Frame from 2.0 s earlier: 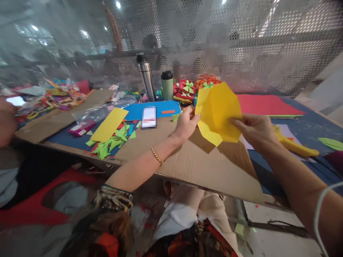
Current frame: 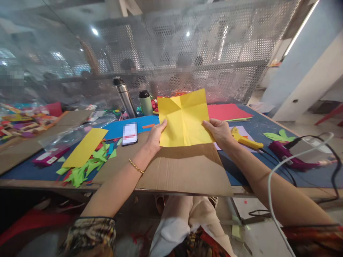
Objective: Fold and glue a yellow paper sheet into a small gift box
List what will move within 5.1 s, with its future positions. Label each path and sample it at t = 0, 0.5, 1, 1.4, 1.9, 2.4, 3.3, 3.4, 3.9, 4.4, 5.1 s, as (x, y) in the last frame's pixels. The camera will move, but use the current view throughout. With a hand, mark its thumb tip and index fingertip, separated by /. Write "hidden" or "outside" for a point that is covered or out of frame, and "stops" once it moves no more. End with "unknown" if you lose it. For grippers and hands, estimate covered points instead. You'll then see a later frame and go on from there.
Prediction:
creased yellow paper sheet: (183, 121) (178, 130) (175, 139) (173, 154) (180, 152) (178, 159) (186, 171) (184, 169) (187, 171) (184, 174) (179, 176)
left hand: (170, 118)/(171, 124) (164, 127)/(161, 127) (152, 135)/(149, 135) (146, 145)/(141, 132) (172, 179)/(185, 174) (166, 183)/(171, 189) (172, 186)/(177, 166) (176, 179)/(177, 160) (179, 187)/(181, 158) (180, 189)/(182, 158) (171, 153)/(179, 150)
right hand: (199, 122)/(202, 126) (196, 125)/(200, 131) (194, 129)/(198, 134) (189, 137)/(193, 141) (190, 140)/(190, 137) (197, 130)/(198, 138) (191, 150)/(191, 138) (191, 148)/(191, 140) (189, 150)/(194, 143) (182, 147)/(190, 155) (181, 152)/(190, 162)

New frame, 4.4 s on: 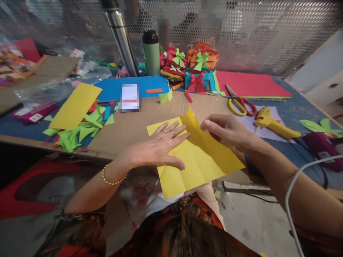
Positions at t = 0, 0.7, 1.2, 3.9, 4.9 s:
creased yellow paper sheet: (193, 153) (187, 156) (184, 157) (185, 144) (188, 149)
left hand: (186, 168)/(190, 135) (179, 128)/(190, 125) (186, 128)/(186, 132) (185, 127)/(181, 127) (169, 113)/(172, 115)
right hand: (199, 123)/(203, 133) (198, 129)/(202, 142) (198, 129)/(206, 142) (186, 116)/(186, 118) (187, 128)/(187, 128)

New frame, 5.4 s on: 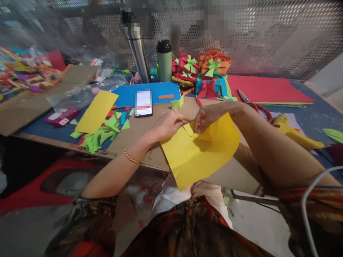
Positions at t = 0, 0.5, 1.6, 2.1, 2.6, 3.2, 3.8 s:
creased yellow paper sheet: (198, 148) (200, 146) (188, 149) (176, 154) (180, 157) (184, 162) (183, 165)
left hand: (180, 124)/(190, 123) (177, 125)/(188, 127) (154, 152)/(164, 152) (136, 155)/(146, 141) (146, 150)/(150, 135) (155, 149)/(161, 138) (157, 155)/(164, 158)
right hand: (198, 133)/(198, 134) (197, 134)/(198, 134) (195, 139)/(197, 137) (188, 148)/(196, 145) unknown

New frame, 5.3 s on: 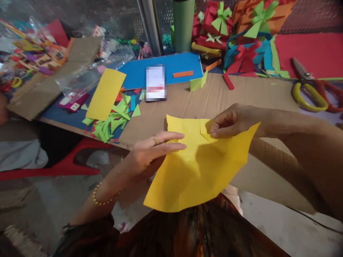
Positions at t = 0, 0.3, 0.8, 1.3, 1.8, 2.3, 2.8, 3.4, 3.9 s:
creased yellow paper sheet: (198, 164) (210, 159) (212, 162) (212, 163) (210, 163) (205, 163) (204, 162) (209, 160) (209, 159)
left hand: (168, 152)/(188, 149) (193, 153)/(195, 129) (176, 158)/(193, 152) (180, 144)/(186, 151) (196, 137)/(184, 147) (194, 131)/(191, 140) (204, 149)/(189, 145) (187, 139)/(189, 137) (196, 137)/(188, 133)
right hand: (209, 141)/(223, 139) (211, 142)/(221, 140) (211, 142)/(222, 140) (211, 141)/(221, 140) (211, 140)/(221, 140) (213, 142)/(224, 138) (212, 142)/(220, 141) (211, 140)/(220, 140) (213, 140)/(215, 136)

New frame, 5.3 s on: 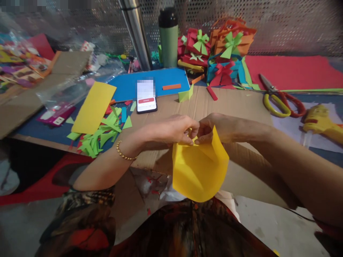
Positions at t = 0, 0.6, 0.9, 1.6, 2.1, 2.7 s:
creased yellow paper sheet: (200, 166) (213, 169) (212, 167) (211, 171) (208, 179) (209, 180)
left hand: (190, 143)/(191, 141) (190, 142)/(189, 145) (189, 142)/(189, 144) (188, 141)/(190, 143) (187, 139)/(187, 143) (180, 140)/(184, 138)
right hand: (201, 145)/(202, 143) (212, 108)/(221, 116) (225, 126)/(214, 128) (208, 138)/(195, 145) (206, 137)/(191, 145) (213, 134)/(199, 139)

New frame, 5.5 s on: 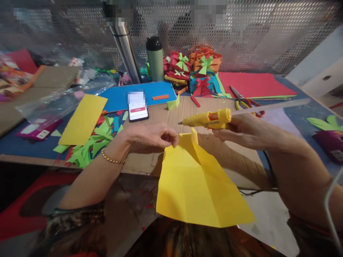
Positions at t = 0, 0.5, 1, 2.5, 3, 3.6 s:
left hand: (168, 146)/(172, 149) (168, 148)/(171, 149) (169, 151)/(168, 147) stops

